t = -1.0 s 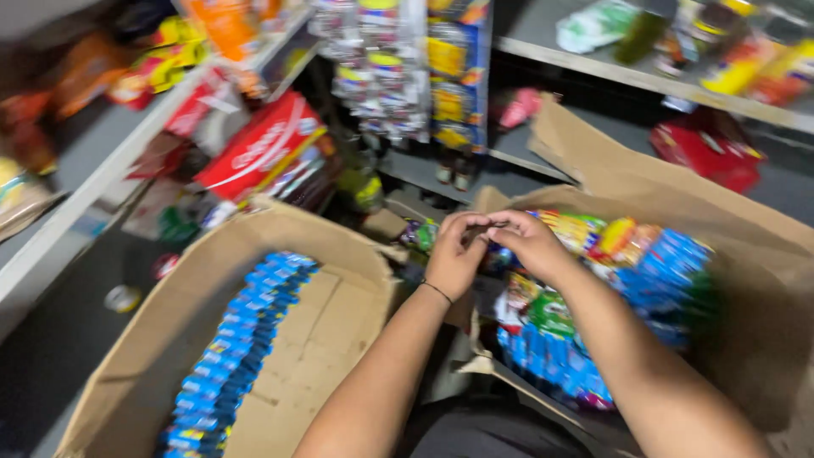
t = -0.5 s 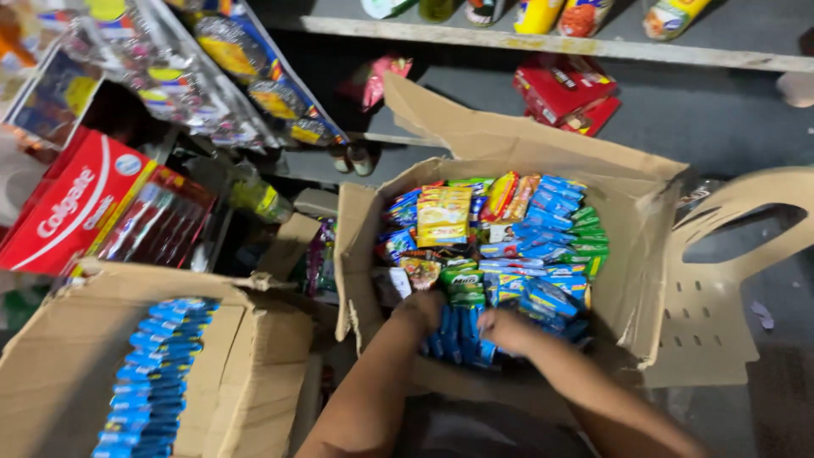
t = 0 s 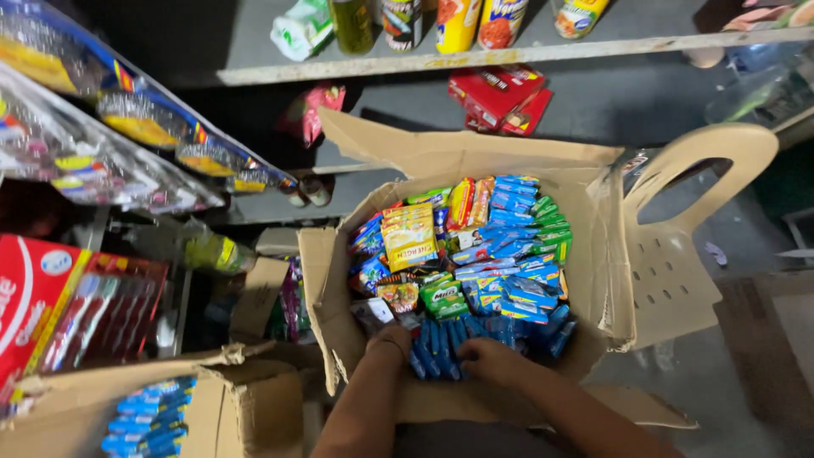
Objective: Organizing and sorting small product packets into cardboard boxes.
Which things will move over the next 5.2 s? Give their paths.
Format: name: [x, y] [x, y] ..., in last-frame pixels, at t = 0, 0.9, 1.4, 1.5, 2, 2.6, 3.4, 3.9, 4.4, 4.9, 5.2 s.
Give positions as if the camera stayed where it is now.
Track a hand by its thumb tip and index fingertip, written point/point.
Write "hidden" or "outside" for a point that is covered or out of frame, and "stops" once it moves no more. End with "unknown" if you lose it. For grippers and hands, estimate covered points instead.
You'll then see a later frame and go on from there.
bunch of blue sachets: [439, 347] [440, 353] [451, 346] [440, 353] [431, 347] [428, 333] [438, 311] [441, 301] [430, 304] [431, 299] [425, 303]
left hand: [403, 344]/[405, 343] [448, 315]/[446, 314] [451, 330]/[462, 333] [445, 303]/[458, 299] [443, 311]/[439, 272] [429, 277]/[444, 280] [412, 260]/[430, 254] [420, 280]/[449, 281] [406, 255]/[438, 248] [419, 266]/[443, 263] [417, 276]/[431, 268]
right hand: [464, 366]/[460, 353] [435, 338]/[439, 318] [495, 249]/[501, 230] [480, 262]/[492, 243] [471, 274]/[479, 254] [468, 281]/[460, 268] [476, 272]/[477, 250] [497, 260]/[467, 250] [482, 265]/[476, 250] [473, 267]/[456, 256] [472, 266]/[446, 267]

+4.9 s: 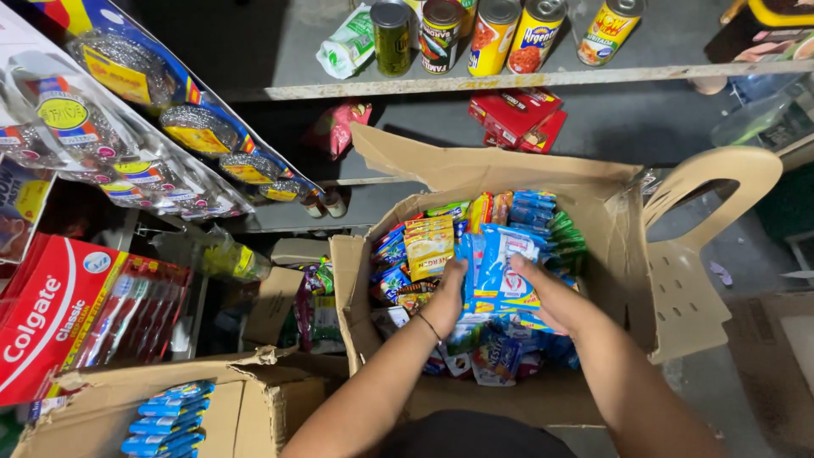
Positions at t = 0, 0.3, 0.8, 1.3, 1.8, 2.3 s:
bunch of blue sachets: [500, 271] [493, 275] [506, 250] [521, 241] [454, 255] [192, 366]
left hand: [461, 258]/[481, 258] [458, 267]/[469, 263] [463, 247]/[476, 245] [443, 262]/[468, 260] [409, 264]/[417, 252] [148, 414]/[182, 389]
right hand: [518, 257]/[497, 249] [514, 257]/[485, 260] [559, 229]/[515, 217] [599, 208]/[538, 191] [478, 235]/[449, 230] [182, 331]/[162, 356]

